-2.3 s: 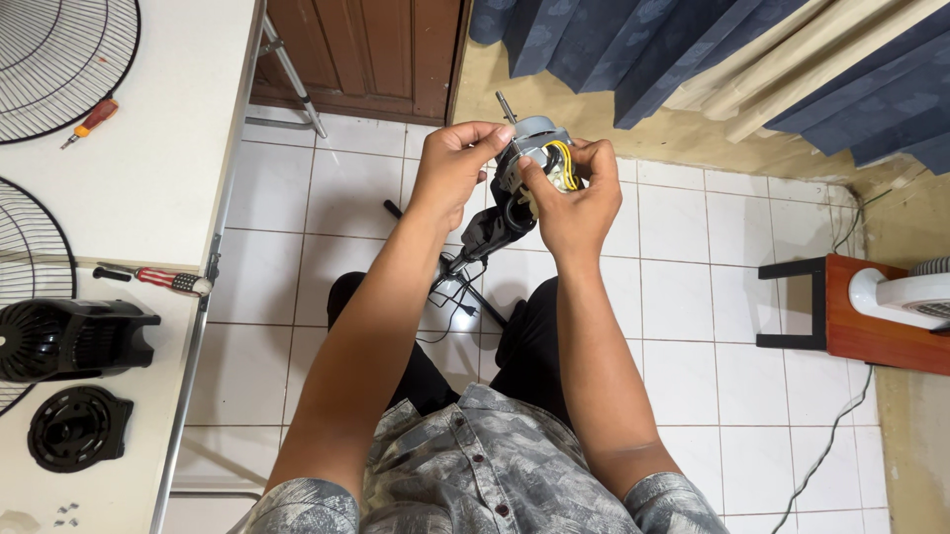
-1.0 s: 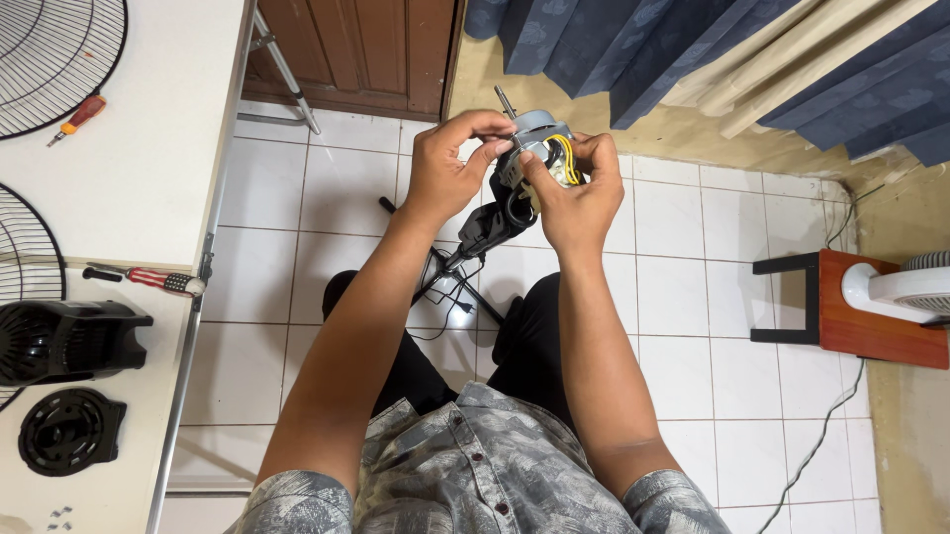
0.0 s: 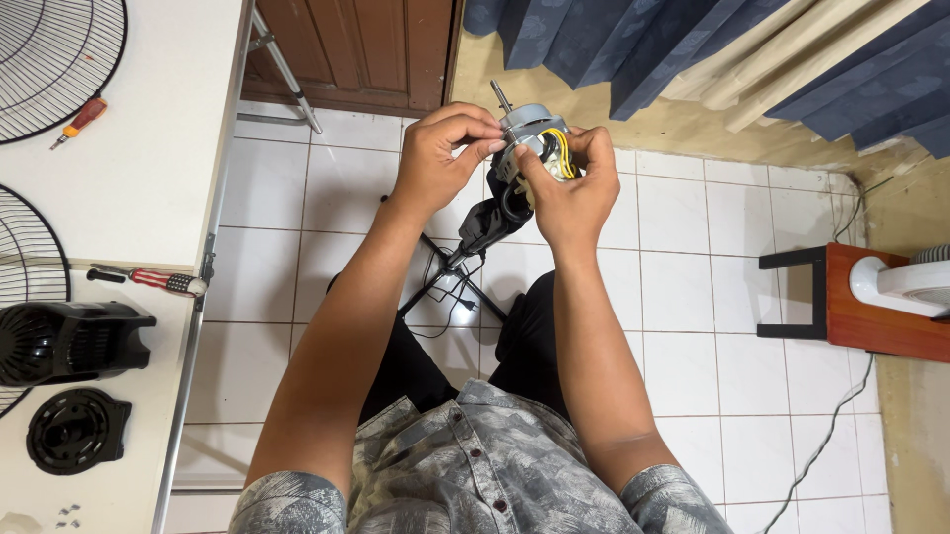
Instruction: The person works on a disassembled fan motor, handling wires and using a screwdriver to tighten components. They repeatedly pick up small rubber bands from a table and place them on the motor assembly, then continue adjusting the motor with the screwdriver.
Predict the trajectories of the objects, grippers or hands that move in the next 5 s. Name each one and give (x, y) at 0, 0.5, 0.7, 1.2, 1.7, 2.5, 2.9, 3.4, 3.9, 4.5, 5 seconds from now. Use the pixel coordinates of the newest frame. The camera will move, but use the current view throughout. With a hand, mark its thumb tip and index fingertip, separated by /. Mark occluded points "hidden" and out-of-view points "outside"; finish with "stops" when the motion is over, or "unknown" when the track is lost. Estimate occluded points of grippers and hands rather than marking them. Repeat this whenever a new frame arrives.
grey fan motor with yellow wires on black stand: (536, 142) (538, 143) (538, 144) (540, 138) (536, 134) (522, 113) (518, 128) stops
left hand: (504, 141)/(503, 127) (500, 152)/(501, 107) (507, 144)/(507, 133) (508, 142)/(511, 125) (497, 140)/(500, 120) (411, 168)/(404, 140) (264, 265)/(244, 240) (132, 430)/(97, 419) outside outside outside
right hand: (522, 147)/(562, 155) (528, 147)/(566, 150) (528, 147)/(565, 145) (529, 145)/(568, 142) (526, 137)/(562, 135) (474, 165)/(488, 136) (334, 220)/(331, 198) (172, 387)/(151, 376) outside outside outside

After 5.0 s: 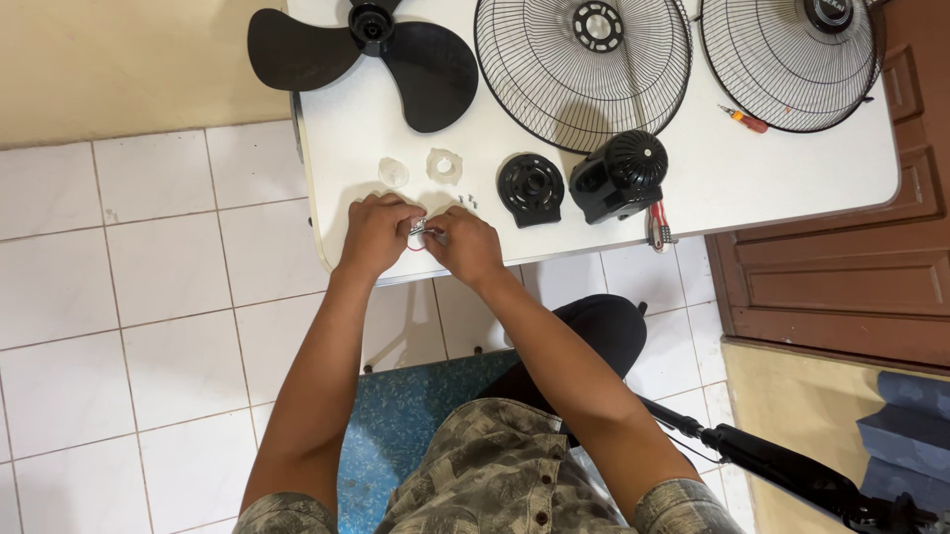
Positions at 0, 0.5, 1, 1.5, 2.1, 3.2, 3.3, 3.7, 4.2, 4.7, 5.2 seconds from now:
long silver screw: (426, 230) (428, 230) (450, 228) (487, 224) (730, 303) outside outside outside (800, 530) outside outside
left hand: (408, 220)/(421, 216) (422, 220)/(422, 218) (421, 223)/(415, 221) (443, 205)/(438, 204) (690, 286)/(693, 274) outside outside (870, 527)/(870, 527) (820, 488)/(815, 489) (781, 494)/(781, 497) (783, 495)/(777, 491)
right hand: (425, 239)/(426, 229) (431, 238)/(436, 234) (455, 236)/(462, 231) (490, 230)/(494, 230) (728, 309)/(734, 316) outside outside outside (792, 531)/outside outside outside

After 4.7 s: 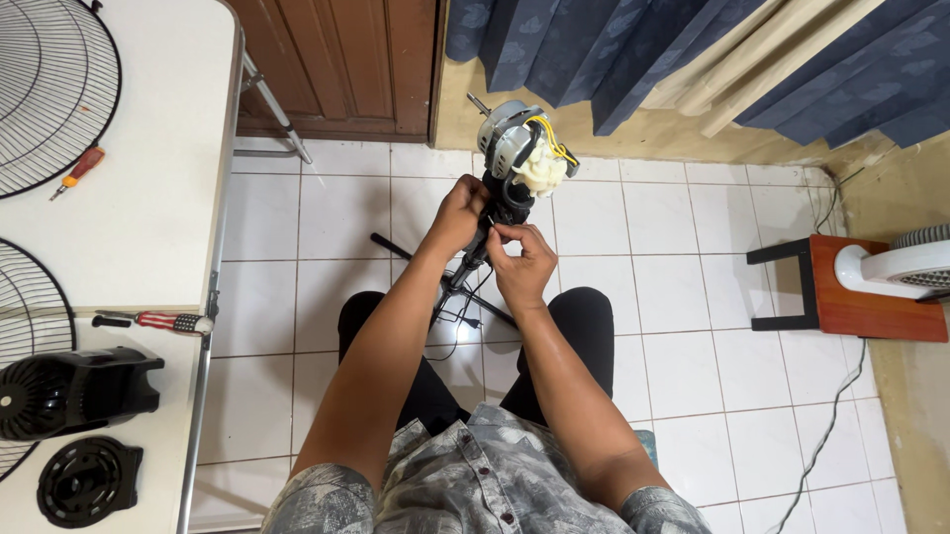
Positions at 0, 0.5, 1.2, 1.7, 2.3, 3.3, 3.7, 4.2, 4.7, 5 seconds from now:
grey fan motor with yellow wires on black stand: (521, 147) (502, 148) (495, 149) (495, 149) (501, 149) (502, 152) (499, 149) stops
long silver screw: (491, 223) (493, 223) (497, 218) (505, 186) (494, 185) (484, 188) hidden hidden hidden hidden
left hand: (480, 193)/(485, 191) (474, 198)/(474, 199) (461, 203)/(461, 201) (457, 184)/(455, 174) (469, 189)/(472, 179) (463, 184)/(462, 175) (466, 185)/(466, 176) (465, 184)/(467, 180) (464, 184)/(465, 177) (461, 183)/(459, 177)
right hand: (493, 230)/(498, 228) (495, 229)/(500, 227) (503, 223)/(506, 218) (505, 194)/(506, 192) (498, 193)/(499, 189) (489, 195)/(492, 189) (488, 194)/(491, 188) (492, 204)/(495, 201) (506, 196)/(518, 196) (494, 190)/(503, 192)

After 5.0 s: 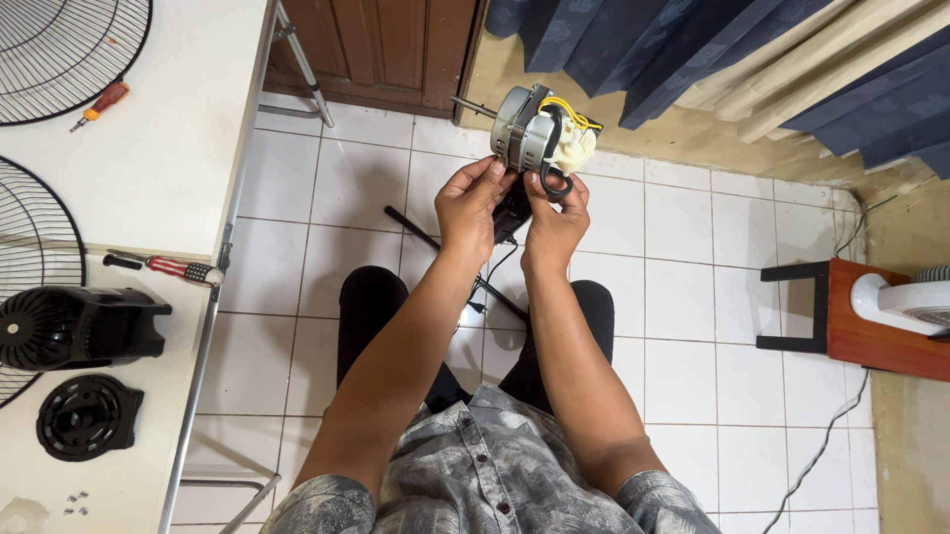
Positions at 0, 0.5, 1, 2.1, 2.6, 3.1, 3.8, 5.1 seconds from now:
left hand: (497, 167)/(495, 160) (499, 172)/(497, 161) (504, 174)/(504, 167) (498, 175)/(500, 166) (496, 177)/(495, 166) (495, 172)/(486, 171) (502, 175)/(510, 172) (499, 171)/(505, 169)
right hand: (530, 177)/(539, 180) (526, 176)/(534, 185) (533, 182)/(542, 188) (527, 178)/(548, 191) (525, 178)/(546, 191) (527, 180)/(547, 192) (531, 181)/(557, 194) (531, 178)/(556, 188)

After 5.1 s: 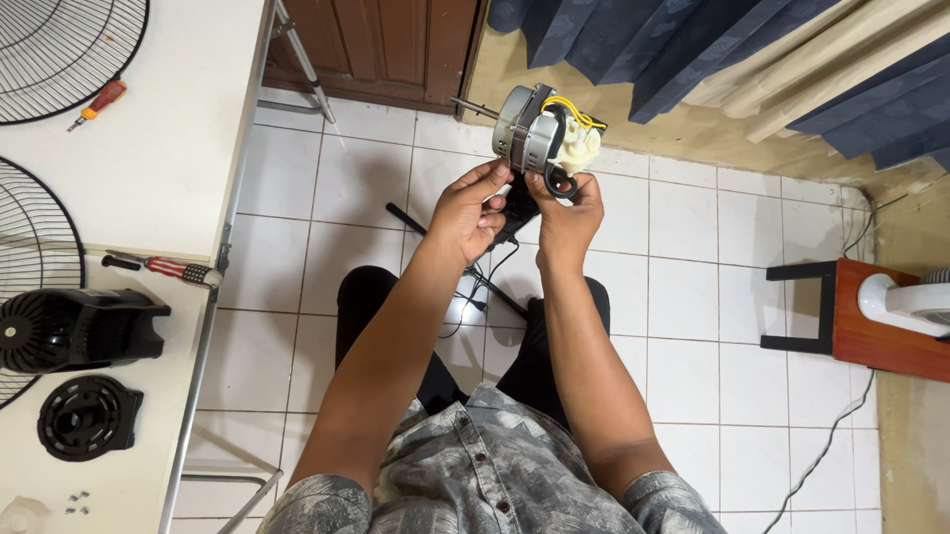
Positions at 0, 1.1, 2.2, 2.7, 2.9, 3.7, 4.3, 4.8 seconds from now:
left hand: (499, 167)/(505, 165) (491, 171)/(503, 165) (484, 172)/(489, 167) (362, 238)/(362, 223) (290, 275)/(287, 257) (134, 511)/(105, 506) outside outside
right hand: (531, 174)/(557, 185) (530, 175)/(554, 186) (535, 200)/(552, 214) (435, 235)/(450, 235) (374, 253)/(385, 247) (150, 479)/(140, 468) outside outside

